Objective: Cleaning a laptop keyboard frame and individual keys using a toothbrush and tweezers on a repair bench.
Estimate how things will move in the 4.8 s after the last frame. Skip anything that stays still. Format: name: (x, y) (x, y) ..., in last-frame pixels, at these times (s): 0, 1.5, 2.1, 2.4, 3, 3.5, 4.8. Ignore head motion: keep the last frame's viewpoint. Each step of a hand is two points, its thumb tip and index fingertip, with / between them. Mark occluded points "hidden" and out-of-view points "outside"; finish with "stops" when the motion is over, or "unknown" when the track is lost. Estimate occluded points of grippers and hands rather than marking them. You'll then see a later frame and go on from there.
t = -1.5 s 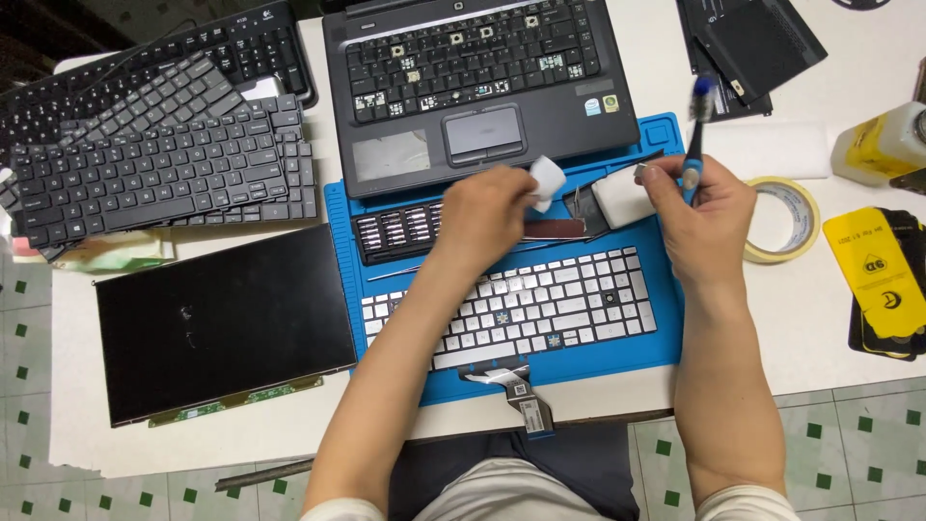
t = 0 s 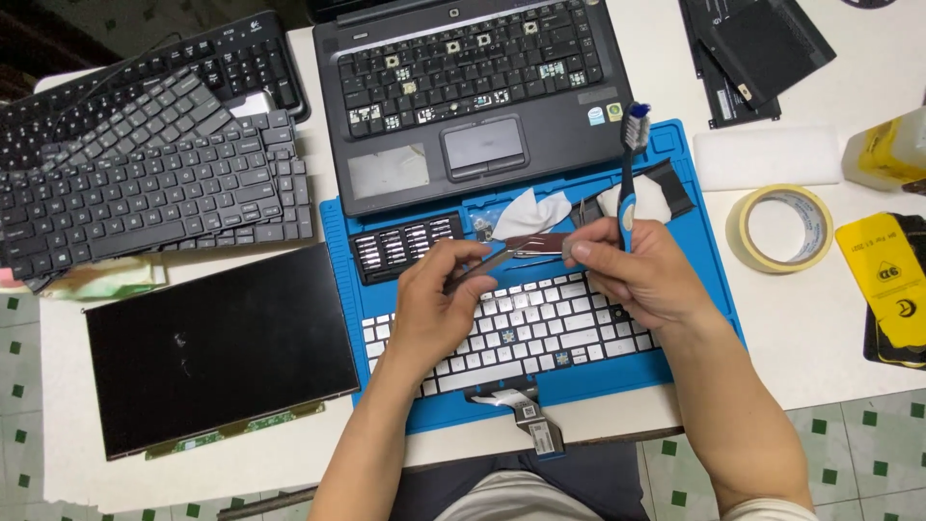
blue and white toothbrush: (628, 181) (642, 205) (634, 218) (630, 224) (621, 226) (612, 216) (615, 248)
metal tweezers: (485, 263) (507, 273) (511, 276) (510, 276) (507, 278) (492, 270) (490, 265)
small silver keycap: (573, 249) (564, 256) (561, 256) (560, 255) (551, 256) (525, 240) (518, 241)
left hand: (494, 273)/(487, 263) (508, 277)/(516, 274) (511, 281)/(519, 276) (511, 281)/(520, 276) (503, 285)/(512, 284) (493, 282)/(506, 295) (491, 280)/(505, 291)
right hand: (576, 248)/(567, 236) (573, 261)/(570, 242) (569, 259)/(570, 239) (565, 261)/(565, 245) (565, 264)/(562, 242) (636, 229)/(621, 217) (638, 250)/(622, 239)

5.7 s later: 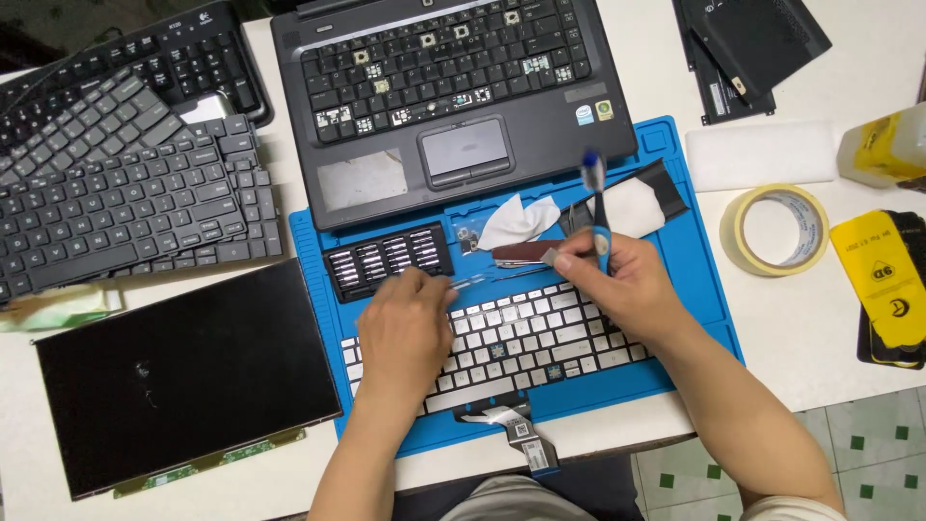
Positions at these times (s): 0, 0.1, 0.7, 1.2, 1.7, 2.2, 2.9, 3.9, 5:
blue and white toothbrush: (600, 220) (615, 239) (553, 377) (617, 323) (703, 317) (693, 328) stops
metal tweezers: (460, 284) (448, 280) (389, 314) stops
small silver keycap: (551, 256) (556, 263) (516, 319) (513, 316) (498, 301) (486, 294) (487, 297) (486, 291) (490, 307)
thin metal pick: hidden hidden hidden hidden hidden hidden (568, 245) (496, 293) hidden
left hand: (449, 292)/(451, 289) (433, 286)/(436, 282) (511, 315)/(519, 305) (514, 310)/(514, 314) (498, 301)/(495, 298) (492, 292)/(487, 288) (493, 294)/(487, 291) (483, 298)/(480, 288) (499, 313)/(488, 304)
right hand: (556, 258)/(551, 254) (560, 262)/(555, 259) (535, 336)/(528, 312) (598, 307)/(604, 284) (710, 338)/(724, 315) (589, 238)/(591, 231) (563, 232)/(568, 234) (511, 310)/(501, 295) (511, 308)/(498, 308)

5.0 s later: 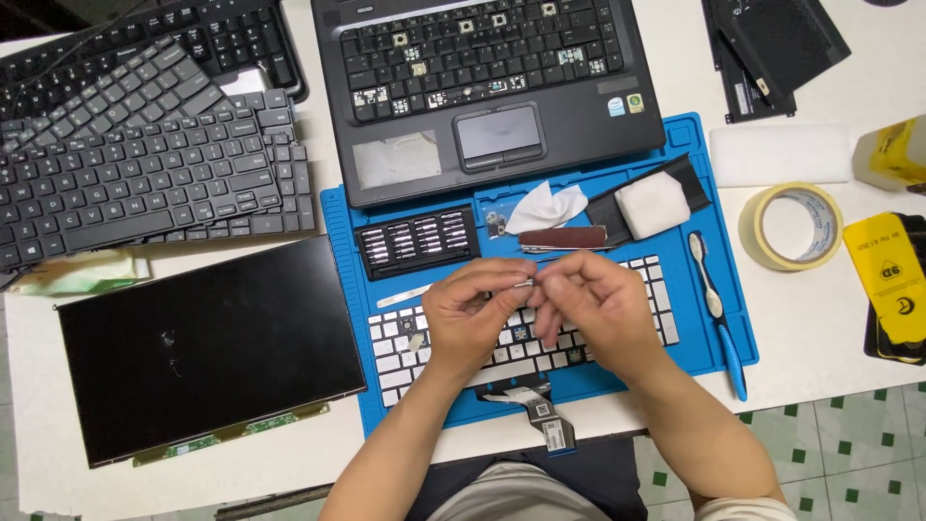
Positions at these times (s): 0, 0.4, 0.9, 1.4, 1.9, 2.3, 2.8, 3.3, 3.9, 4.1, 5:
left hand: (534, 289)/(525, 280) (543, 293)/(535, 288) (527, 268)/(521, 273) stops

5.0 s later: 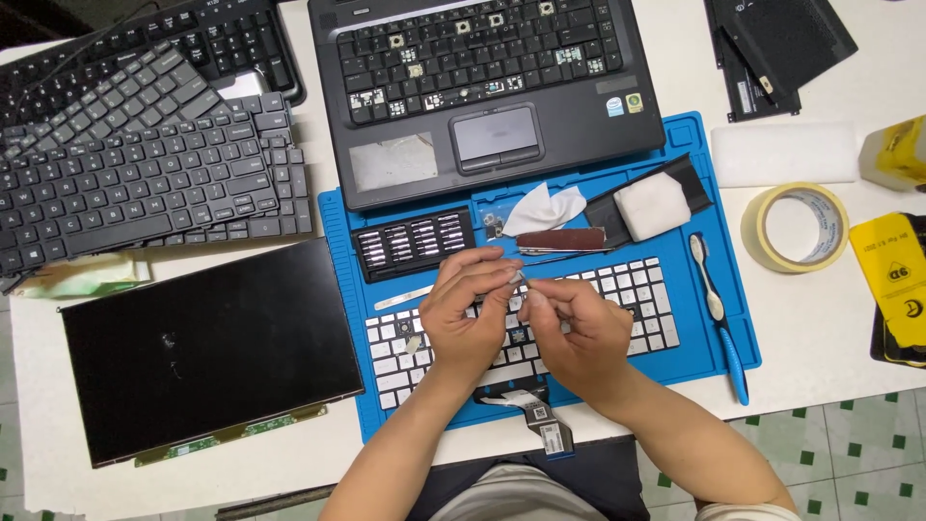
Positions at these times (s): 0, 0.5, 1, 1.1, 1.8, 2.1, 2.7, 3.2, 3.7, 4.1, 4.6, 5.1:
small silver keycap: (517, 276) (515, 276) (516, 277) (517, 277) (517, 279) (517, 280) (527, 293) (533, 297) (532, 296) (531, 294) (530, 293) (529, 282)
thin metal pick: (525, 281) (525, 282) hidden hidden hidden hidden (546, 285) (541, 289) (542, 289) (542, 288) (541, 289) (550, 269)
left hand: (520, 272)/(519, 275) (519, 273)/(517, 277) (518, 273)/(517, 277) (518, 272)/(517, 278) (517, 273)/(518, 279) (517, 274)/(516, 278) (523, 282)/(536, 298) (521, 282)/(535, 304) (521, 282)/(533, 304) (520, 280)/(532, 302) (520, 278)/(530, 300) (515, 274)/(527, 287)
right hand: (536, 293)/(528, 282) (538, 292)/(530, 282) (534, 292)/(526, 282) (535, 293)/(527, 283) (534, 293)/(526, 282) (532, 293)/(527, 282) (567, 269)/(550, 284) (557, 272)/(541, 289) (557, 271)/(545, 294) (556, 268)/(544, 293) (555, 267)/(544, 292) (567, 261)/(548, 256)

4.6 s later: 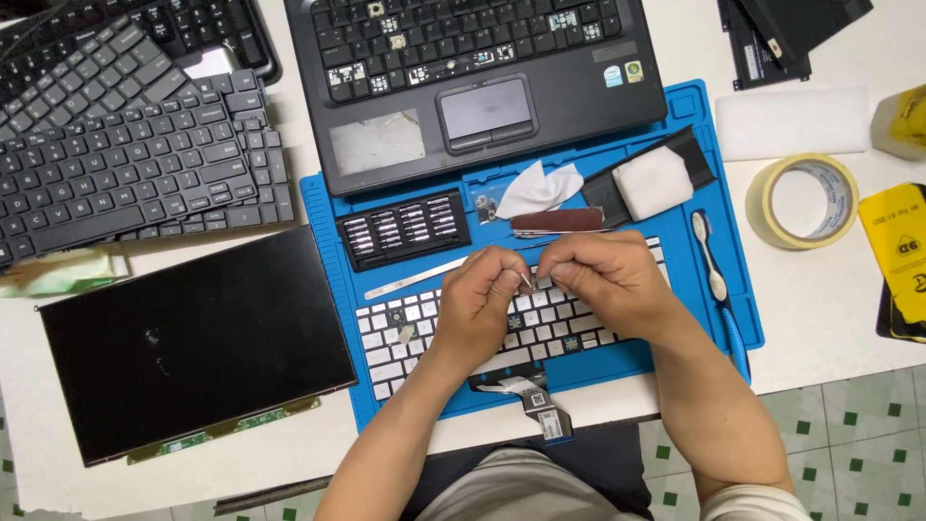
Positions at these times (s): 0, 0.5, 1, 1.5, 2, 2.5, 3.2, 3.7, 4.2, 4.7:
small silver keycap: (525, 279) (524, 268) (518, 257) (512, 257) stops
thin metal pick: (537, 275) (546, 253) (535, 248) (534, 248) (519, 263) stops
left hand: (515, 264)/(526, 286) (510, 260)/(523, 273) (514, 260)/(518, 253) (517, 257)/(513, 254) stops
right hand: (551, 252)/(540, 278) (564, 245)/(544, 240) (555, 243)/(550, 242) (545, 255)/(541, 252) (530, 270)/(518, 260) stops

